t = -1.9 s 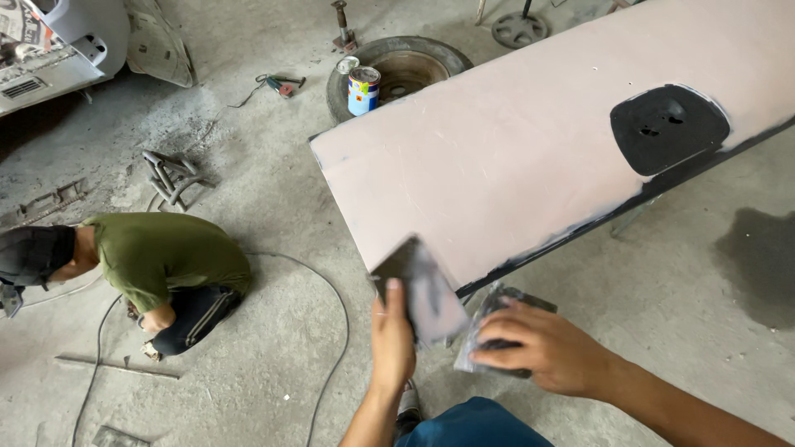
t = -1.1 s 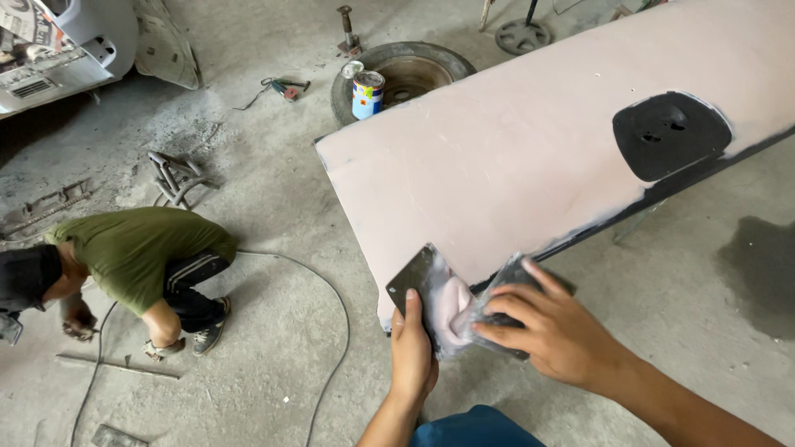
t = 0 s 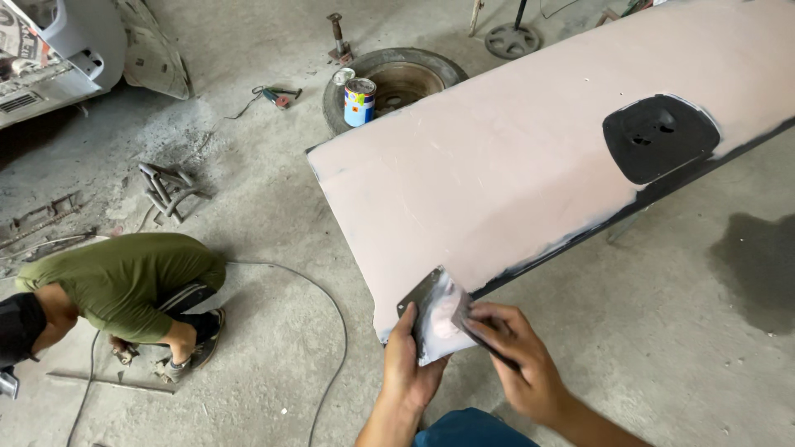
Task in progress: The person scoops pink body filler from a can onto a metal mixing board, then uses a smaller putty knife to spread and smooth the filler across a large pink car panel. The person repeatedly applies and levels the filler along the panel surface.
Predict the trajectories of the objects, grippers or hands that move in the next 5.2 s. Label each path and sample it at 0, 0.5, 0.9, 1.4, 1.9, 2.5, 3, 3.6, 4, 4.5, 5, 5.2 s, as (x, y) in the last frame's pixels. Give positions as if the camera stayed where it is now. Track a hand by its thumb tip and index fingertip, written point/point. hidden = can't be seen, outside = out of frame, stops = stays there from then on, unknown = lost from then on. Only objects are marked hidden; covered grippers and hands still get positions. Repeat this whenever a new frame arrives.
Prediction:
metal mixing board with pink filler: (437, 317) (432, 303) (444, 310) (407, 305) (393, 285) (295, 268) (273, 302) (277, 308) (270, 316) (268, 317) (280, 304) (289, 301)
dark flat putty knife: (481, 332) (509, 306) (490, 296) (479, 325) (489, 278) (566, 193) (382, 185) (345, 177) (355, 177) (354, 216) (413, 320) (421, 327)
left hand: (409, 304)/(436, 296) (406, 298)/(423, 283) (430, 302)/(447, 299) (377, 297)/(403, 287) (363, 283)/(380, 272) (263, 276)/(283, 260) (242, 309)/(264, 291) (244, 315)/(268, 298) (239, 324)/(262, 307) (236, 321)/(258, 304) (249, 306)/(274, 289) (258, 305)/(282, 290)
right hand: (491, 340)/(465, 316) (515, 323)/(471, 319) (498, 318)/(457, 323) (501, 348)/(480, 335) (490, 299)/(451, 289) (580, 199)/(572, 169) (400, 192)/(377, 184) (357, 179)/(344, 179) (366, 179)/(352, 180) (374, 217)/(348, 216) (429, 349)/(391, 317) (440, 357)/(400, 325)

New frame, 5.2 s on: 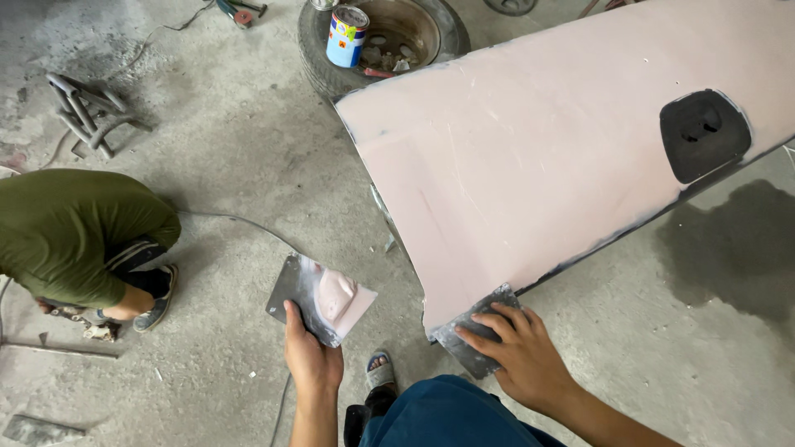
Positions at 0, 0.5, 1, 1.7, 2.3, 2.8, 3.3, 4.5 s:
metal mixing board with pink filler: (320, 299) (313, 313) (295, 322) (292, 323) (315, 308) (318, 314) (312, 327) (321, 307)
dark flat putty knife: (479, 330) (427, 176) (389, 159) (404, 198) (458, 336) (492, 331) (414, 149) (461, 338)
left hand: (285, 305)/(309, 284) (277, 322)/(300, 299) (259, 332)/(281, 305) (255, 333)/(277, 308) (278, 314)/(303, 289) (282, 320)/(305, 295) (276, 336)/(297, 310) (284, 314)/(308, 288)
right hand: (501, 362)/(456, 328) (447, 193)/(418, 173) (409, 168)/(387, 157) (431, 207)/(398, 194) (475, 368)/(440, 332) (510, 362)/(466, 329) (432, 161)/(408, 146) (480, 370)/(444, 335)

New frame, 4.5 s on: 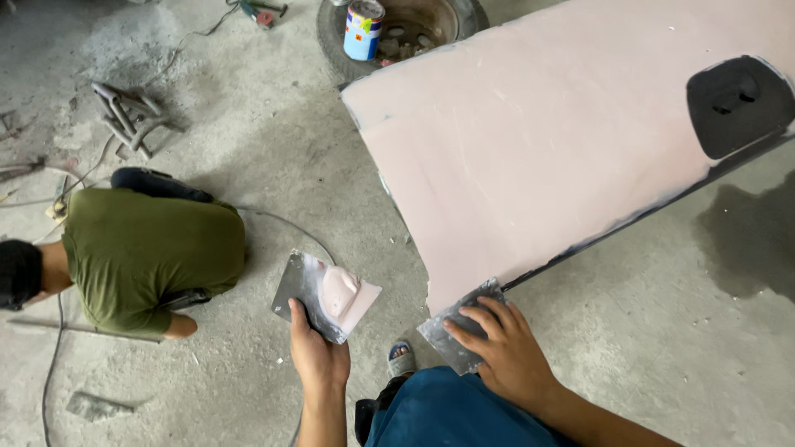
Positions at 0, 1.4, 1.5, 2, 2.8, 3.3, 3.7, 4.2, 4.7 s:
metal mixing board with pink filler: (325, 296) (306, 318) (305, 318) (307, 300) (318, 311) (313, 346) (303, 338) (313, 312) (337, 299)
dark flat putty knife: (463, 325) (442, 117) (442, 116) (474, 204) (518, 305) (446, 139) (441, 142) (478, 235) (511, 328)
left hand: (290, 302)/(313, 278) (272, 329)/(292, 302) (271, 330)/(291, 305) (273, 310)/(293, 288) (283, 324)/(305, 295) (277, 362)/(297, 328) (269, 351)/(288, 319) (277, 324)/(297, 294) (304, 311)/(322, 283)
right hand: (483, 358)/(445, 322) (456, 127)/(437, 117) (454, 126)/(435, 116) (500, 234)/(459, 211) (537, 340)/(500, 306) (456, 156)/(441, 138) (453, 154)/(436, 141) (494, 272)/(460, 239) (525, 359)/(491, 321)

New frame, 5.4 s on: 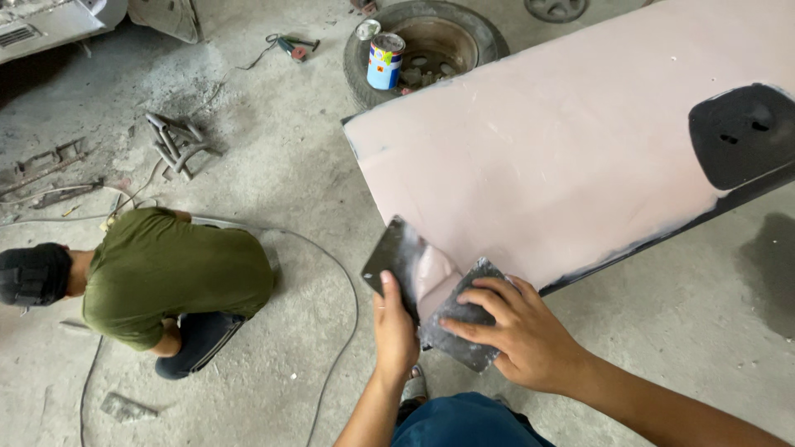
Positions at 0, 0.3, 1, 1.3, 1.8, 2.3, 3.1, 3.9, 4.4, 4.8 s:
metal mixing board with pink filler: (410, 269) (335, 276) (316, 288) (321, 279) (329, 284) (321, 292) (303, 295) (339, 295) (454, 253) (371, 251)
dark flat putty knife: (470, 315) (478, 179) (466, 164) (491, 254) (497, 306) (501, 204) (459, 178) (519, 349) (514, 295) (515, 173)
left hand: (381, 272)/(406, 262) (300, 287)/(321, 262) (281, 298)/(300, 276) (287, 283)/(305, 259) (294, 288)/(315, 265) (286, 300)/(306, 273) (269, 306)/(286, 282) (304, 298)/(325, 272) (434, 262)/(451, 245) (337, 252)/(358, 231)
right hand: (496, 342)/(441, 322) (497, 196)/(470, 176) (482, 177)/(455, 163) (508, 284)/(470, 255) (505, 327)/(479, 309) (518, 234)/(491, 201) (479, 192)/(447, 179) (536, 374)/(500, 332) (542, 326)/(487, 302) (533, 190)/(503, 167)

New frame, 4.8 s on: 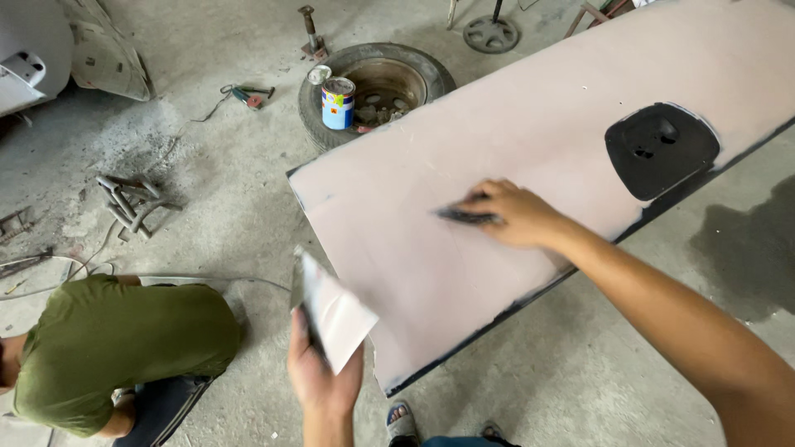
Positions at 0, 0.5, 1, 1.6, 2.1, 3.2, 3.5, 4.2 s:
metal mixing board with pink filler: (332, 310) (274, 369) (284, 357) (310, 366) (289, 381) (286, 381) (296, 381) (433, 300)
dark flat putty knife: (467, 214) (424, 159) (484, 276) (505, 336) (438, 176) (479, 281) (492, 334) (516, 323)
left hand: (295, 317)/(317, 291) (238, 376)/(255, 348) (249, 366)/(262, 337) (271, 377)/(290, 346) (254, 396)/(267, 362) (252, 396)/(267, 362) (258, 398)/(273, 364) (417, 307)/(430, 294)
right hand: (487, 229)/(456, 209) (435, 166)/(417, 162) (507, 307)/(462, 285) (524, 368)/(486, 341) (444, 189)/(430, 175) (500, 310)/(456, 288) (509, 366)/(471, 337) (549, 365)/(497, 320)

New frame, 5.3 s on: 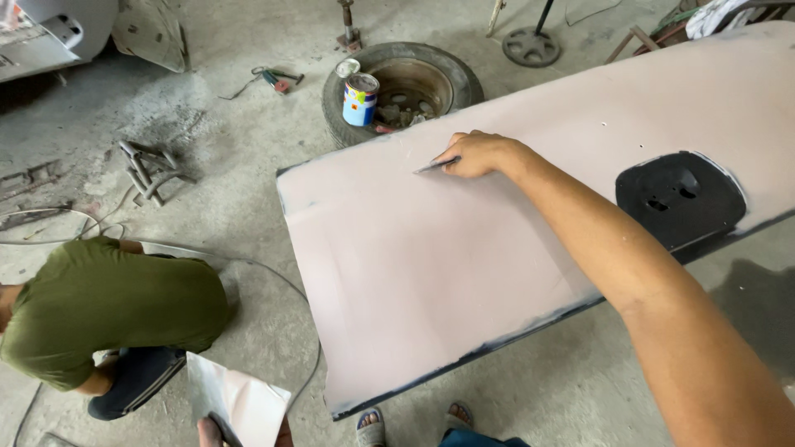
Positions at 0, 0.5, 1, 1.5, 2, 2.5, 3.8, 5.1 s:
metal mixing board with pink filler: (238, 400) (247, 363) (272, 346) (254, 384) (238, 399) (250, 373) (441, 298) (303, 352)
dark flat putty knife: (439, 164) (484, 318) (485, 359) (461, 188) (430, 159) (463, 252) (509, 364) (514, 298)
left hand: (205, 414)/(220, 384) (208, 375)/(230, 338) (230, 358)/(257, 324) (212, 401)/(233, 362) (189, 417)/(206, 382) (207, 388)/(231, 350) (417, 300)/(444, 299) (268, 352)/(292, 316)
right hand: (448, 170)/(436, 164) (500, 353)/(461, 321) (491, 386)/(467, 361) (474, 207)/(456, 184) (438, 167)/(429, 157) (477, 283)/(446, 254) (533, 390)/(475, 365) (528, 329)/(494, 301)

